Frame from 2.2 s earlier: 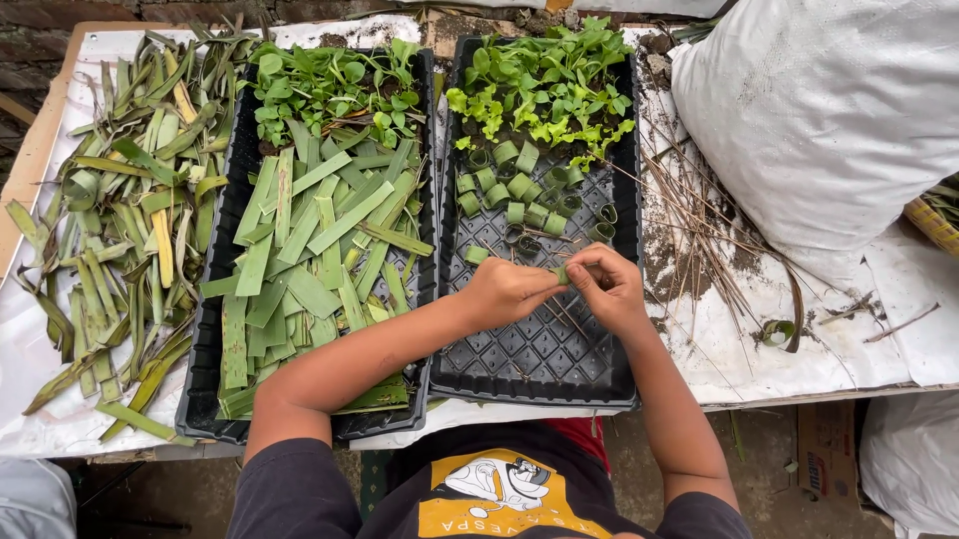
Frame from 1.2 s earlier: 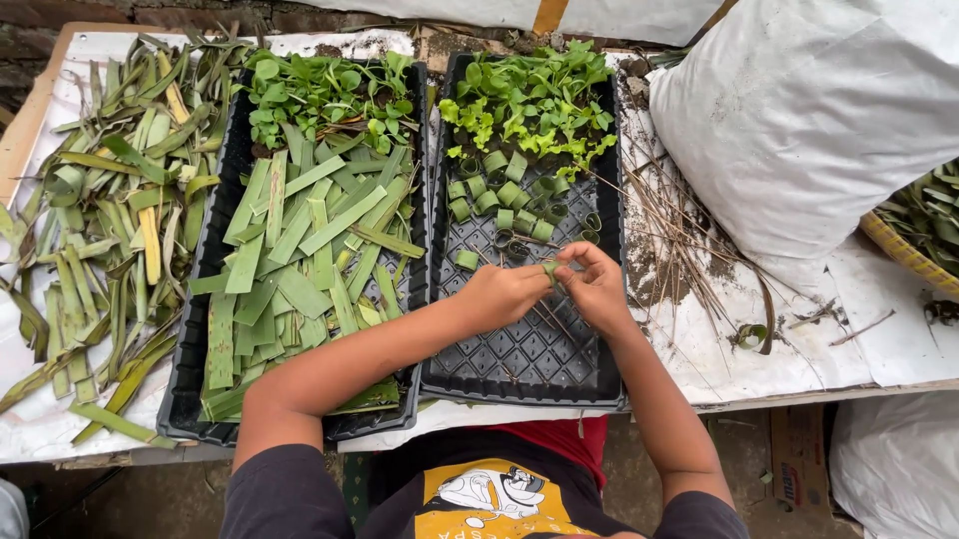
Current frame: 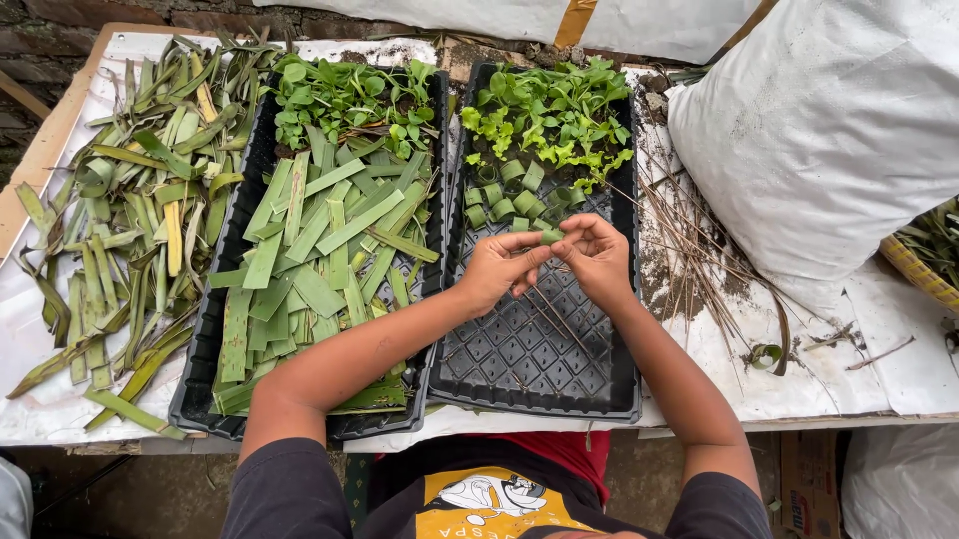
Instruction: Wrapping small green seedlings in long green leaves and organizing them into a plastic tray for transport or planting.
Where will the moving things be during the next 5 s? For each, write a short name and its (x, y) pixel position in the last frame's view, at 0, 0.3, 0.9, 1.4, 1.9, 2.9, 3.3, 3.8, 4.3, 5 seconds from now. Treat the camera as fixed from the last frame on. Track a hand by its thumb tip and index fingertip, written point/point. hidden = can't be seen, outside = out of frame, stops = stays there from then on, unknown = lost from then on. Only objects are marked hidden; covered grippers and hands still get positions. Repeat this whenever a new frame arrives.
rolled green leaf ring: (550, 237) (543, 238) (537, 239) (544, 241) (548, 250) (547, 259) (540, 246) (542, 247) (542, 248) (543, 256)
left hand: (545, 251)/(546, 237) (542, 239)/(545, 236) (533, 237)/(537, 235) (541, 244)/(546, 238) (544, 254)/(550, 253) (545, 249)/(551, 254) (538, 241)/(543, 249) (536, 246)/(534, 254) (538, 248)/(537, 256) (538, 259)/(540, 265)
right hand: (552, 243)/(563, 226) (560, 241)/(563, 218) (569, 255)/(589, 215) (558, 259)/(562, 235) (557, 260)/(558, 242) (578, 257)/(557, 251) (568, 257)/(585, 223) (551, 260)/(551, 257) stops

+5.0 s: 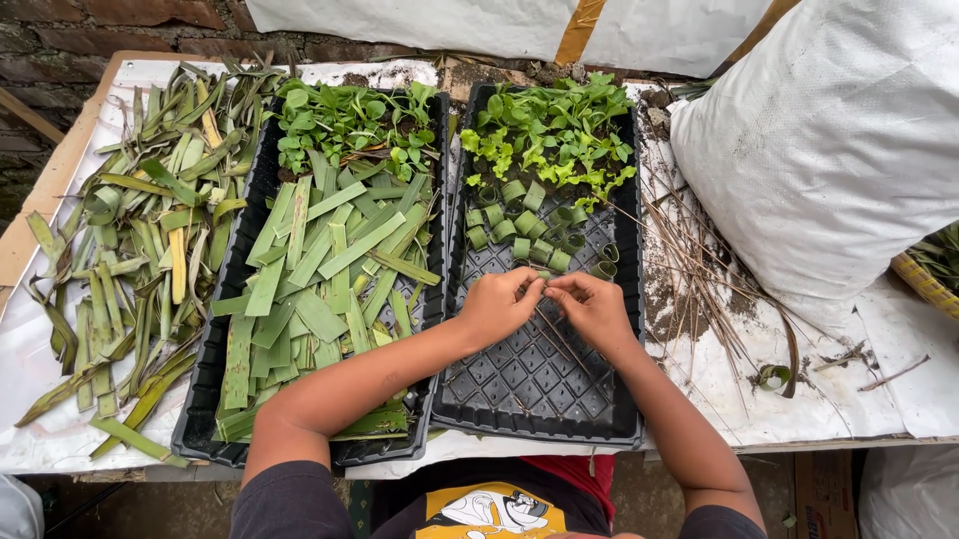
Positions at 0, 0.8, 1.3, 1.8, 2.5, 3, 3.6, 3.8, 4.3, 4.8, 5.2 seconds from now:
rolled green leaf ring: (544, 279) (548, 281) (550, 284) (548, 281) (546, 277) (546, 273) (547, 269) (546, 269) (547, 267) (553, 269) (561, 264)
left hand: (539, 282)/(541, 288) (537, 285)/(550, 281) (538, 286)/(550, 281) (534, 283)/(548, 279) (536, 282)/(546, 273) (537, 280)/(547, 271) (538, 275)/(549, 266) (536, 269)/(549, 258) (539, 271)/(545, 259) (539, 271)/(545, 258) (533, 258)/(537, 240)
right hand: (551, 289)/(549, 281) (553, 279)/(555, 280) (550, 282)/(553, 282) (552, 284)/(569, 267) (556, 281)/(572, 264) (556, 281)/(572, 268) (566, 273)/(572, 265) (561, 273)/(559, 269) (560, 275)/(557, 270) (563, 274)/(559, 273) (578, 269)/(569, 271)

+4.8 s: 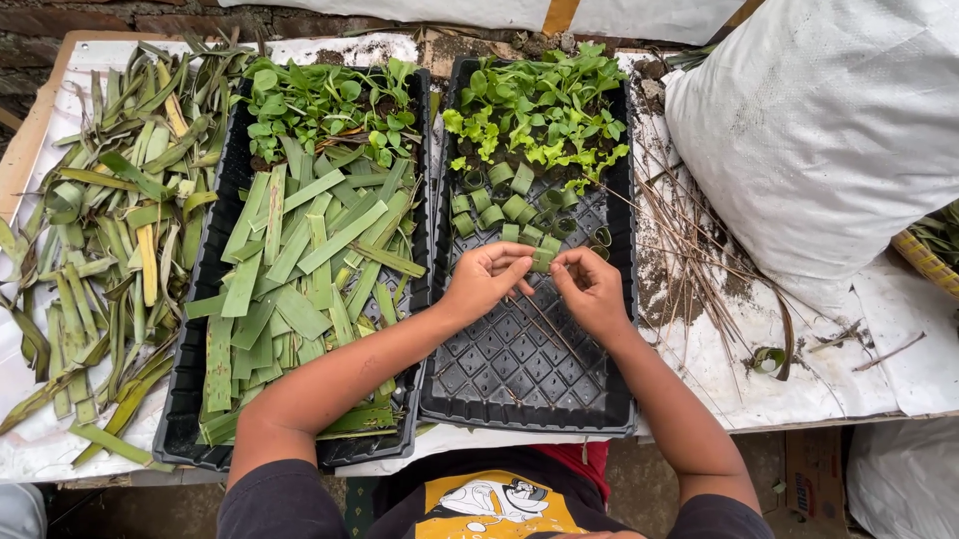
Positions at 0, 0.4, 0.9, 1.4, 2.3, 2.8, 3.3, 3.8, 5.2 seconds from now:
rolled green leaf ring: (542, 260) (552, 256) (541, 265) (527, 262) (539, 270) (548, 261) (557, 311) stops
left hand: (528, 262)/(535, 248) (522, 250)/(525, 230) (547, 283)/(538, 234) (539, 273)/(534, 228) (541, 276)/(537, 237) (497, 222)/(500, 213) (382, 246)/(350, 229) (347, 212)/(341, 217) (342, 207)/(349, 155)
right hand: (554, 264)/(550, 264) (569, 259)/(560, 261) (557, 263)/(547, 270) (543, 275)/(541, 268) (541, 283)/(547, 263) (559, 269)/(558, 246) (566, 263)/(557, 254) stops

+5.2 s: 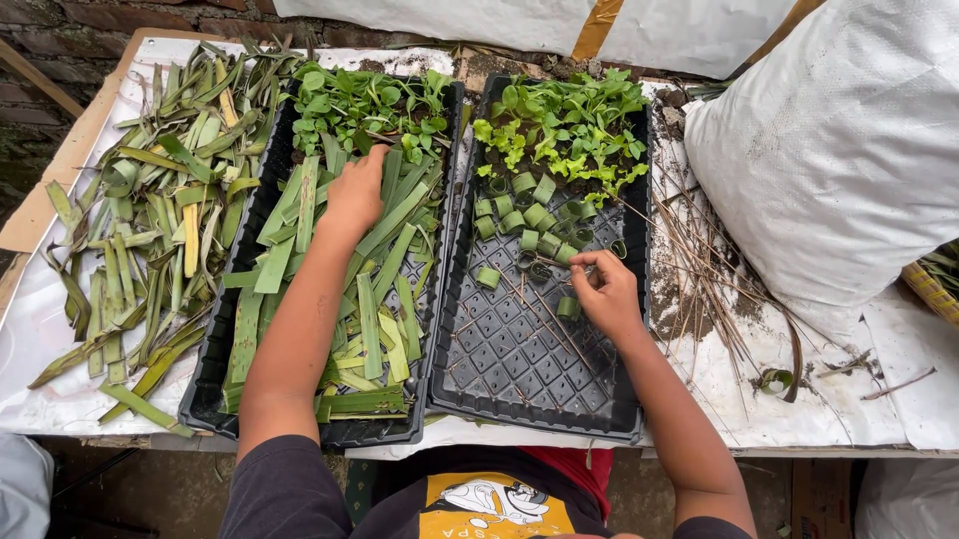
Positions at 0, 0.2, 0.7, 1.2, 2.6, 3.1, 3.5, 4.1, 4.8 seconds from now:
rolled green leaf ring: (568, 307) (568, 307) (568, 307) (568, 307) hidden hidden (565, 283) (566, 281) hidden
short green leaf strip: hidden hidden (387, 139) (543, 306) hidden hidden hidden hidden hidden
dark green leaf strip: hidden hidden hidden hidden hidden (292, 235) (319, 212) (332, 207) (330, 170)
left hand: (371, 202)/(382, 154) (373, 192)/(364, 159) (384, 150)/(381, 149) (544, 288)/(550, 284) (313, 290)/(307, 262) (312, 246)/(316, 205) (323, 218)/(325, 202) (347, 229)/(324, 183) (345, 250)/(339, 224)
right hand: (574, 269)/(568, 263) (574, 270)/(569, 264) (577, 270)/(571, 262) (568, 273)/(554, 269) (541, 294)/(553, 279) (555, 278)/(561, 263) (568, 267)/(566, 256) (568, 267)/(566, 257) (580, 262)/(575, 251)

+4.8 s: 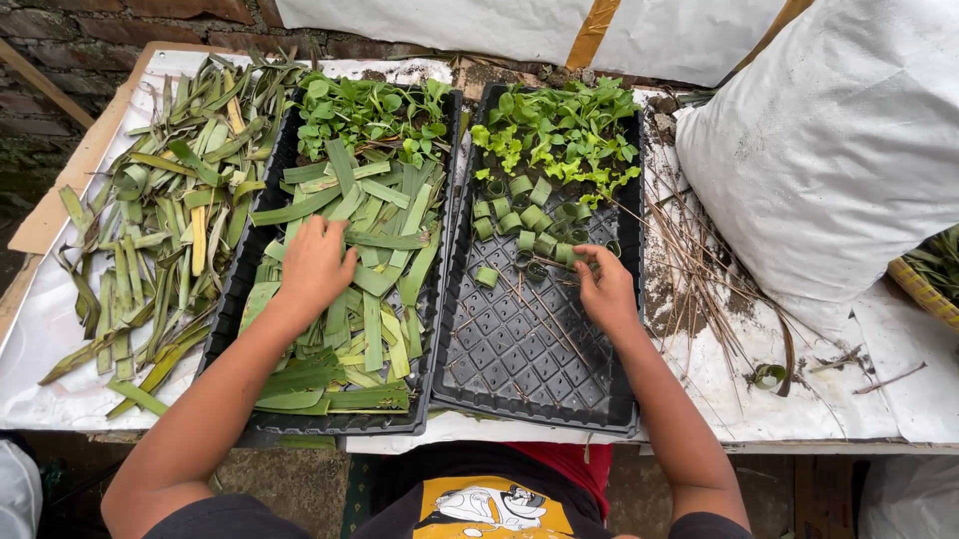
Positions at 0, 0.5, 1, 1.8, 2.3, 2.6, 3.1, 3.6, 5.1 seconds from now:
rolled green leaf ring: hidden hidden hidden hidden hidden (565, 256) (566, 256) (565, 254) (584, 256)
left hand: (351, 252)/(345, 227) (334, 246)/(332, 223) (333, 247)/(317, 226) (329, 294)/(346, 252) (304, 241)/(307, 217) (360, 296)/(311, 260) (283, 225)/(295, 211) (301, 226)/(310, 235) (445, 232)/(471, 251)

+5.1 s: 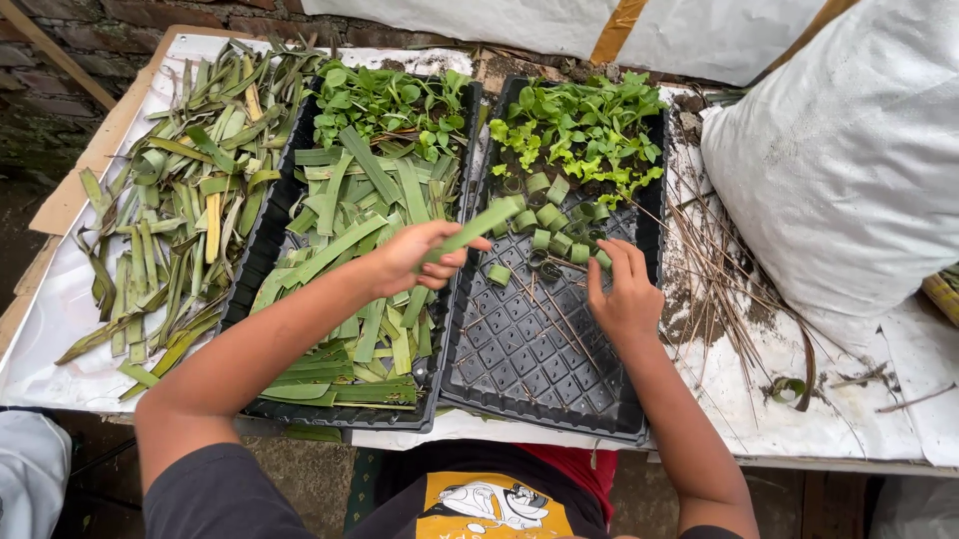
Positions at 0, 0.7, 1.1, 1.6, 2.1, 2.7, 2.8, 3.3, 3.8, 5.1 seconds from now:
long light green leaf strip: (474, 229) (615, 268) (545, 267) (547, 268) (565, 297) (563, 290) (559, 291) (554, 297) (550, 286) (553, 295)
left hand: (460, 227)/(486, 248) (546, 252)/(563, 277) (542, 243)/(551, 246) (547, 248)/(561, 251) (566, 301)/(573, 307) (557, 298)/(561, 309) (555, 295)/(561, 304) (557, 296)/(565, 306) (550, 271)/(558, 273) (551, 290)/(571, 293)
right hand: (592, 259)/(597, 244) (616, 271)/(615, 265) (573, 287)/(547, 289) (557, 292)/(554, 294) (574, 282)/(558, 268) (580, 283)/(588, 266) (569, 283)/(574, 270) (562, 287)/(560, 288) (558, 299)/(546, 311) (562, 299)/(599, 273)

